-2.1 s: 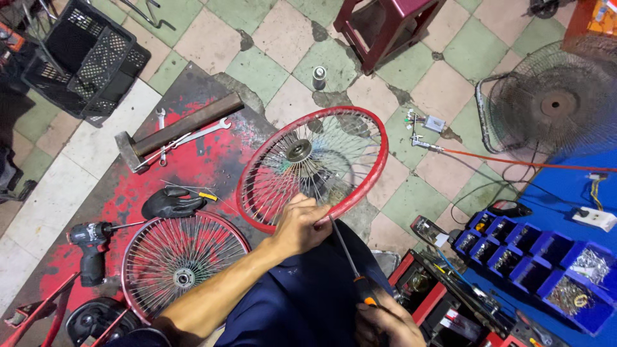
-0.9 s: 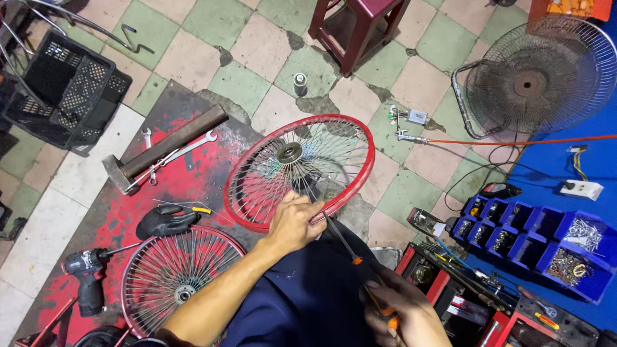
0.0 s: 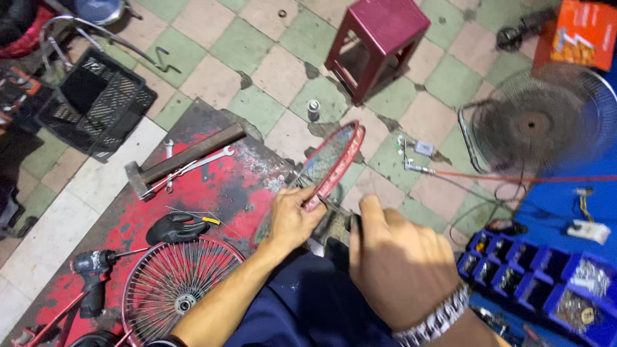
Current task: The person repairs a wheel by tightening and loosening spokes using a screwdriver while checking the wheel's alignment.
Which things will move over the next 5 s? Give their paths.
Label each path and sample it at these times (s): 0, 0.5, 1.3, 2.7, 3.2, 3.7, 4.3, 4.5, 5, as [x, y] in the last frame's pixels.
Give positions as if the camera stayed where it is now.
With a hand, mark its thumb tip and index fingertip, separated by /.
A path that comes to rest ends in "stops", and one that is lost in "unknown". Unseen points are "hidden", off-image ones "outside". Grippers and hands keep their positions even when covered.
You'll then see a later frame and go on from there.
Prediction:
red spoked bicycle wheel: [313, 178] [294, 186] [284, 178] stops
orange and black screwdriver: [353, 225] [326, 196] [271, 138] [312, 197] stops
left hand: [321, 204]/[321, 189] [307, 191]/[305, 183] [298, 179]/[297, 175] [283, 181]/[279, 175] stops
right hand: [356, 229]/[366, 203] [292, 197]/[265, 164] [260, 155]/[259, 128] [295, 205]/[293, 171] [299, 209]/[297, 171] [297, 206]/[294, 169] [294, 208]/[290, 173] stops

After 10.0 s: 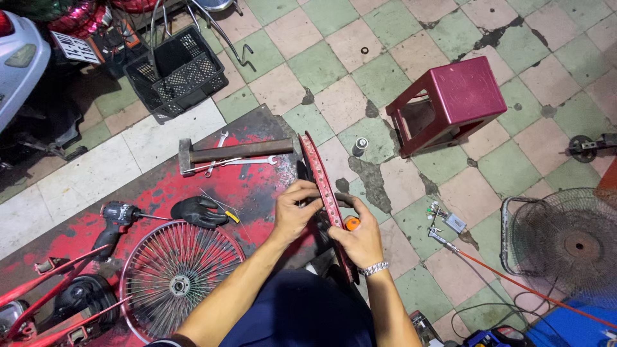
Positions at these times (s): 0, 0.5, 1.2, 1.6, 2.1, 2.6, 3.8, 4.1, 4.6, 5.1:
red spoked bicycle wheel: [328, 204] [335, 204] [343, 201] [347, 200] [351, 198] [349, 203] [335, 209] stops
orange and black screwdriver: [352, 224] [351, 223] [351, 197] [349, 185] [354, 186] [367, 182] [390, 174] [393, 175] [395, 173] [375, 172]
left hand: [323, 202]/[323, 194] [331, 198]/[329, 180] [327, 187]/[321, 177] [328, 185]/[327, 181] [340, 196]/[337, 167] [340, 195]/[336, 174] [337, 204]/[332, 185] [339, 206]/[332, 185] [336, 203]/[331, 183] [335, 201]/[331, 182]
right hand: [334, 230]/[338, 195] [332, 227]/[337, 195] [332, 196]/[323, 186] [334, 189]/[328, 179] [339, 182]/[337, 173] [350, 180]/[354, 164] [408, 127]/[417, 119] [416, 125]/[425, 119] [427, 124]/[435, 120] [370, 148]/[388, 119]

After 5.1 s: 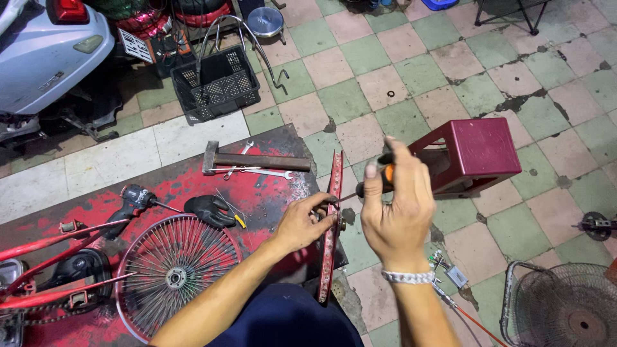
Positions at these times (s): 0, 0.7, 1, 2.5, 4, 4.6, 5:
red spoked bicycle wheel: [332, 225] [331, 225] [332, 225] [331, 225] [266, 325] outside outside
orange and black screwdriver: [371, 185] [354, 162] [351, 162] [347, 228] [286, 319] outside outside
left hand: [334, 217]/[333, 199] [328, 213]/[331, 196] [332, 212]/[332, 196] [332, 200]/[328, 193] [211, 333]/[215, 334] outside outside
right hand: [370, 163]/[389, 141] [338, 164]/[364, 146] [332, 163]/[364, 146] [323, 226]/[343, 202] [272, 343]/[262, 310] outside outside

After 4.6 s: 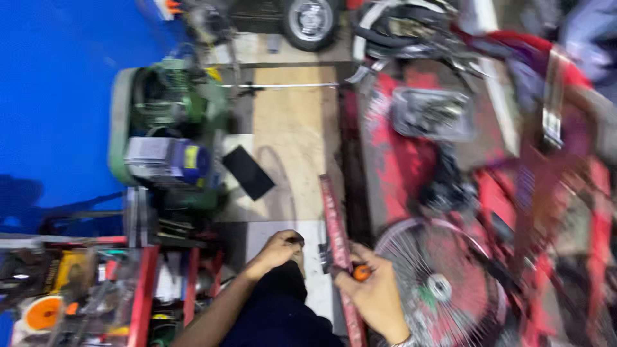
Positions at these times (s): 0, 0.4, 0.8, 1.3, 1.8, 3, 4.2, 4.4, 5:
red spoked bicycle wheel: [339, 260] [324, 190] [282, 111] [258, 86] [244, 77] [272, 85] [353, 299] [356, 344] outside
orange and black screwdriver: [360, 273] [356, 193] [308, 113] [279, 80] [267, 75] [294, 90] [338, 311] outside outside
left hand: [301, 245]/[304, 243] [274, 217]/[276, 217] [252, 148]/[252, 150] [162, 62]/[157, 70] [158, 55]/[150, 59] [258, 84]/[255, 90] [353, 285]/[372, 320] [354, 345]/outside outside
right hand: [334, 269]/[339, 246] [330, 198]/[333, 181] [289, 121]/[286, 106] [261, 86]/[259, 75] [250, 84]/[248, 75] [277, 93]/[278, 85] [355, 290]/[369, 311] [358, 344]/outside outside

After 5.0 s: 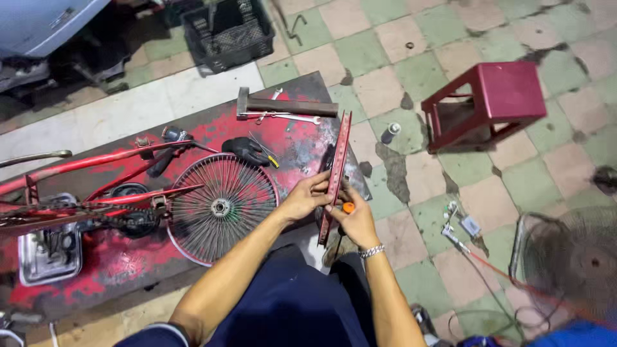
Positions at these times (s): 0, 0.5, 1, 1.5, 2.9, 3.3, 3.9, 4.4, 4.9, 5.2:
red spoked bicycle wheel: [334, 180] [336, 168] [351, 153] [347, 174] [345, 188] stops
orange and black screwdriver: [348, 207] [412, 160] [406, 172] [409, 265] [413, 286] [412, 274] [408, 275] [403, 277] [393, 270] [390, 270]
left hand: [332, 198]/[337, 171] [351, 167]/[344, 148] [356, 175]/[351, 159] [366, 200]/[371, 188] [369, 226]/[373, 217] [370, 232]/[372, 220] [369, 233]/[366, 224] [365, 228]/[364, 224] [365, 228]/[369, 219] [363, 232]/[362, 225]
right hand: [327, 214]/[339, 185] [437, 137]/[434, 132] [433, 163]/[431, 167] [410, 286]/[417, 263] [424, 300]/[419, 295] [417, 288]/[415, 279] [414, 287]/[410, 283] [406, 292]/[409, 282] [391, 279]/[397, 270] [387, 283]/[389, 270]

